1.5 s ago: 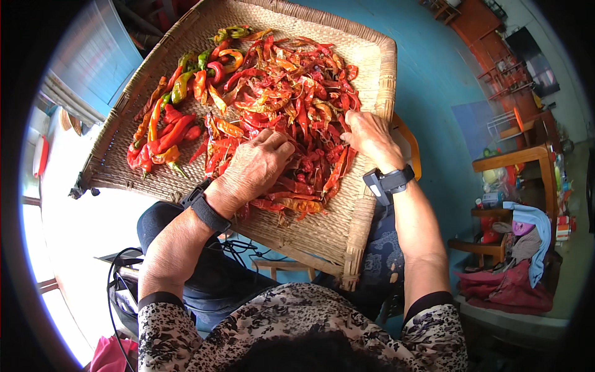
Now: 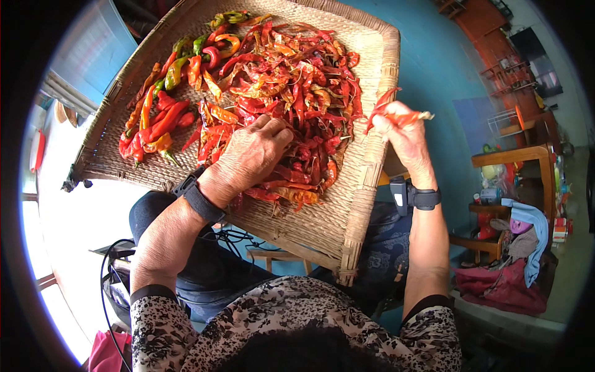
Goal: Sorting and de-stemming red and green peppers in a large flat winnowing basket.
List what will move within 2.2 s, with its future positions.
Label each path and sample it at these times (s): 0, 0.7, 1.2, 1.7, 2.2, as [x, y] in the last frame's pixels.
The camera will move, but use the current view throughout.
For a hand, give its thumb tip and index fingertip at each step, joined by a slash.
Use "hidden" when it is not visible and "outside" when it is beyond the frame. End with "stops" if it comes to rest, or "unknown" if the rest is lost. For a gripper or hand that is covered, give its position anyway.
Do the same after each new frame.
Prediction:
left hand: [281, 147]/[286, 138] [281, 149]/[285, 139] [279, 90]/[269, 63] [290, 141]/[307, 120] [287, 158]/[300, 131]
right hand: [376, 117]/[376, 119] [413, 112]/[419, 99] [334, 118]/[333, 105] [348, 94]/[348, 84] [317, 75]/[312, 56]

